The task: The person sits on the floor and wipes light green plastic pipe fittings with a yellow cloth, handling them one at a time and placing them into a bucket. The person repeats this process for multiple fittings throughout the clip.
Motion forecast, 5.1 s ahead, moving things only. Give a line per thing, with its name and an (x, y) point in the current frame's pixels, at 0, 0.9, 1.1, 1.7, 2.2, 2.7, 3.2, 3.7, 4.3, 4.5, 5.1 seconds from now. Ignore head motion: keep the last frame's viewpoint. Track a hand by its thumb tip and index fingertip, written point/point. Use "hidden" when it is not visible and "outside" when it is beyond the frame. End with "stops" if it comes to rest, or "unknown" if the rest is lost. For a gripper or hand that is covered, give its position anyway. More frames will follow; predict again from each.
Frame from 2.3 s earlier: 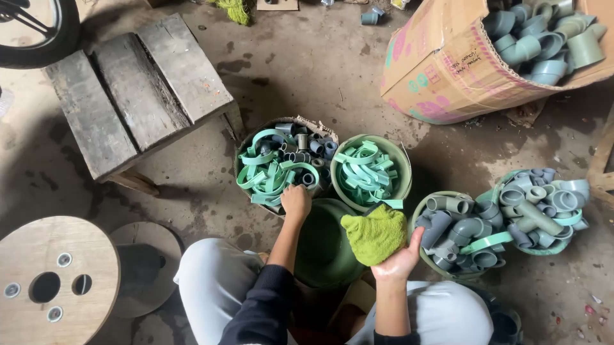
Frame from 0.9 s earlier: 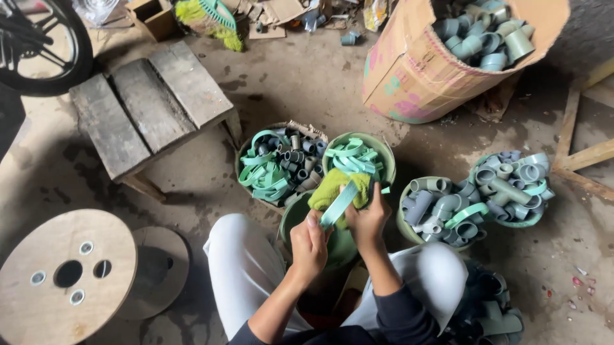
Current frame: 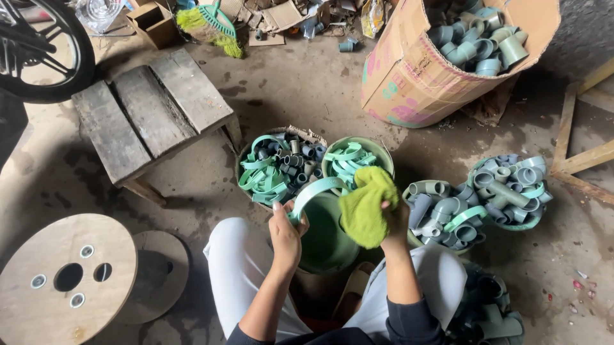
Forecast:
yellow cloth: (367, 208) (359, 247) (359, 242) (337, 233) (337, 231) (344, 224) (345, 222) (354, 219) (339, 227) (348, 232) (335, 241)
light green pipe clamp: (315, 189) (328, 203) (332, 199) (350, 188) (325, 218) (326, 221) (325, 228) (323, 231) (350, 188) (352, 187) (317, 219)
left hand: (274, 203)/(305, 223) (303, 180)/(301, 216) (310, 173)/(320, 187) (316, 197)/(321, 189) (288, 185)/(301, 168) (313, 196)/(317, 185) (316, 189)/(326, 181) (294, 185)/(302, 175) (322, 204)/(346, 207) (335, 230)/(348, 240) (307, 197)/(319, 198)
right hand: (383, 196)/(375, 193) (353, 221)/(362, 210) (350, 208)/(351, 212) (337, 225)/(345, 212) (347, 209)/(348, 207) (351, 202)/(358, 193) (346, 206)/(352, 200) (366, 192)/(363, 195) (344, 207)/(348, 204) (363, 203)/(359, 206) (323, 243)/(328, 221)

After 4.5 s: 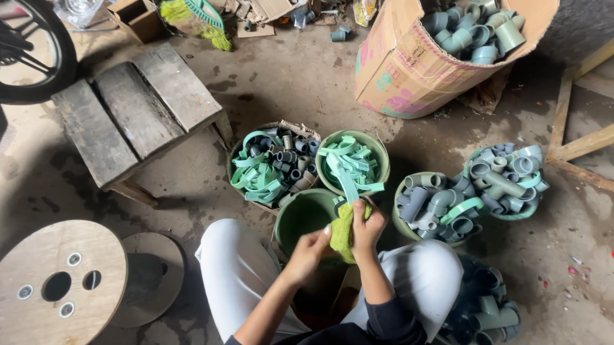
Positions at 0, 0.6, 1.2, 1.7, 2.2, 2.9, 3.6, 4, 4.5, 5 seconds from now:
yellow cloth: (344, 230) (331, 242) (339, 229) (363, 211) (359, 215) (351, 217) (337, 215) (317, 240) (302, 264) (315, 265)
light green pipe clamp: (347, 184) (312, 219) (327, 216) (343, 159) (343, 151) hidden hidden hidden hidden hidden
light green pipe clamp: hidden hidden hidden hidden hidden hidden (298, 164) (317, 198) (297, 211) (317, 221)
left hand: (330, 230)/(344, 239) (301, 196)/(313, 197) (311, 203)/(321, 201) (333, 171)/(341, 175) (307, 173)/(305, 170) (261, 182)/(255, 173) (295, 153)/(295, 149) (319, 190)/(325, 181) (294, 211)/(313, 225) (324, 191)/(338, 206)
right hand: (359, 200)/(355, 203) (318, 244)/(323, 220) (358, 200)/(346, 200) (383, 203)/(385, 211) (387, 193)/(365, 199) (366, 202)/(352, 192) (332, 203)/(338, 193) (309, 222)/(324, 222) (304, 247)/(304, 238) (304, 252)/(322, 243)

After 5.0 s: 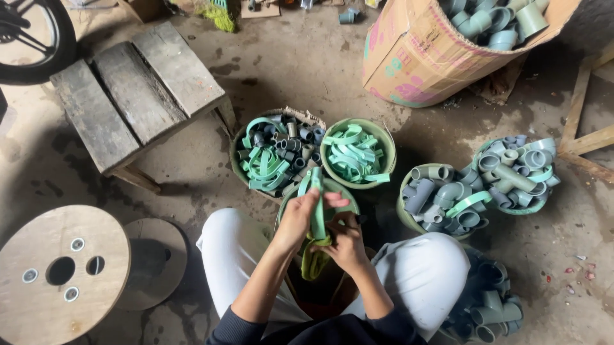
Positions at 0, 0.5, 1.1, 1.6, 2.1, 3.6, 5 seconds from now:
yellow cloth: (315, 257) (333, 223) (342, 228) (350, 258) (347, 217) (365, 204) (341, 194)
light green pipe clamp: (318, 213) (353, 197) (348, 203) (355, 237) (338, 195) (306, 189) (308, 211)
left hand: (326, 183)/(340, 199) (322, 208)/(334, 207) (327, 229)/(332, 222) (328, 254)/(320, 256) (344, 231)/(332, 231) (289, 211)/(313, 224) (279, 211)/(323, 203)
right hand: (304, 244)/(323, 235) (333, 209)/(333, 209) (356, 206)/(347, 211) (360, 206)/(346, 224) (354, 204)/(354, 205) (412, 187)/(382, 176) (338, 187)/(332, 191)

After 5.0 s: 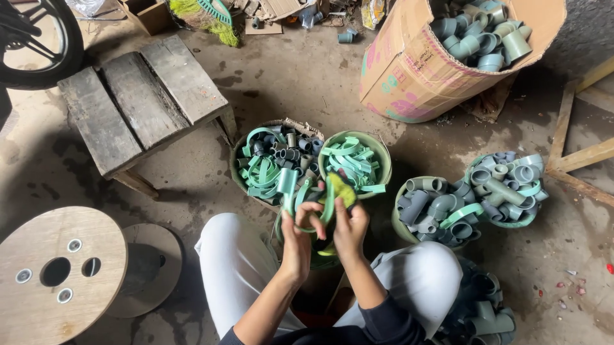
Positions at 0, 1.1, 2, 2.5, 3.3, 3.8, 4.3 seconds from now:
yellow cloth: (339, 199) (304, 224) (356, 219) (359, 209) (360, 206) (341, 207) (362, 217)
light green pipe clamp: (307, 216) (327, 186) (380, 146) (379, 164) stops
light green pipe clamp: (279, 225) (279, 225) (279, 225) (280, 221) (341, 187) (349, 191) (335, 228)
left hand: (280, 214)/(321, 207) (297, 209)/(315, 211) (387, 140)/(371, 152) (328, 169)/(325, 178) (351, 197)/(343, 194) (323, 225)/(334, 227) (320, 236)/(316, 247)
right hand: (336, 193)/(330, 197) (301, 230)/(295, 208) (376, 211)/(375, 218) (366, 210)/(373, 200) (363, 195)/(361, 189) (341, 214)/(338, 200) (393, 208)/(395, 196)

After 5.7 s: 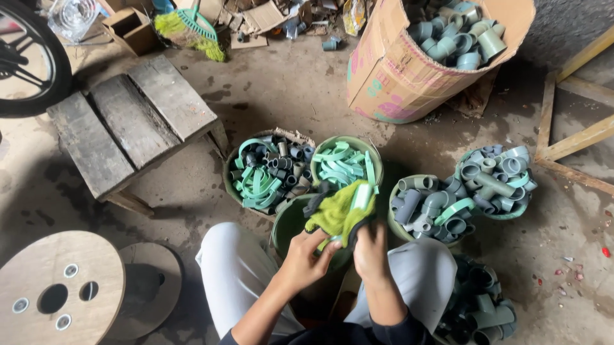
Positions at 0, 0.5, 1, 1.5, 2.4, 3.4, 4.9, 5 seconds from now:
yellow cloth: (338, 213) (341, 217) (339, 218) (333, 216) (328, 248) (317, 234) (311, 240) (320, 236)
light green pipe clamp: (358, 204) (346, 189) (314, 209) (310, 211) (317, 213) (303, 212) (298, 221) (297, 216)
left hand: (338, 242)/(338, 240) (330, 242)/(338, 248) (311, 210)/(302, 185) (305, 207)/(306, 197) (319, 212)/(320, 197) (297, 192)/(313, 182) (285, 190)/(289, 190) (282, 186)/(287, 183)
right hand: (362, 217)/(362, 206) (357, 220)/(350, 208) (335, 227)/(343, 242) (337, 238)/(331, 210) (322, 227)/(317, 223) (326, 235)/(319, 214) (324, 241)/(317, 219) (324, 238)/(324, 216)

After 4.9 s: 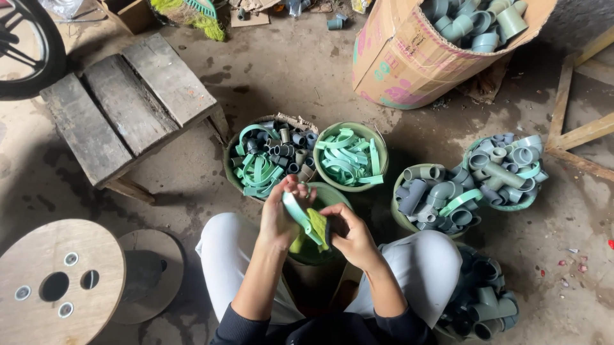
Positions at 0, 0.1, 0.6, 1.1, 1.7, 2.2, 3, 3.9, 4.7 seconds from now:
yellow cloth: (314, 231) (323, 227) (343, 191) (348, 191) (375, 203) (378, 195) (378, 196) (338, 195) (351, 213)
light green pipe clamp: (300, 216) (300, 210) (319, 193) (322, 191) (335, 172) (356, 138) hidden hidden hidden
light green pipe clamp: hidden hidden hidden hidden hidden hidden hidden (261, 133) (350, 175)
left hand: (287, 179)/(291, 179) (284, 175)/(289, 172) (288, 183)/(296, 167) (293, 184)/(301, 169) (327, 170)/(332, 172) (382, 138)/(365, 137) (365, 145)/(366, 124) (274, 152)/(272, 149) (337, 215)/(339, 221)
right hand: (326, 233)/(320, 210) (326, 229)/(327, 207) (339, 201)/(359, 190) (348, 198)/(359, 189) (403, 199)/(393, 191) (401, 201)/(400, 192) (401, 199)/(393, 185) (365, 180)/(344, 172) (347, 208)/(350, 200)

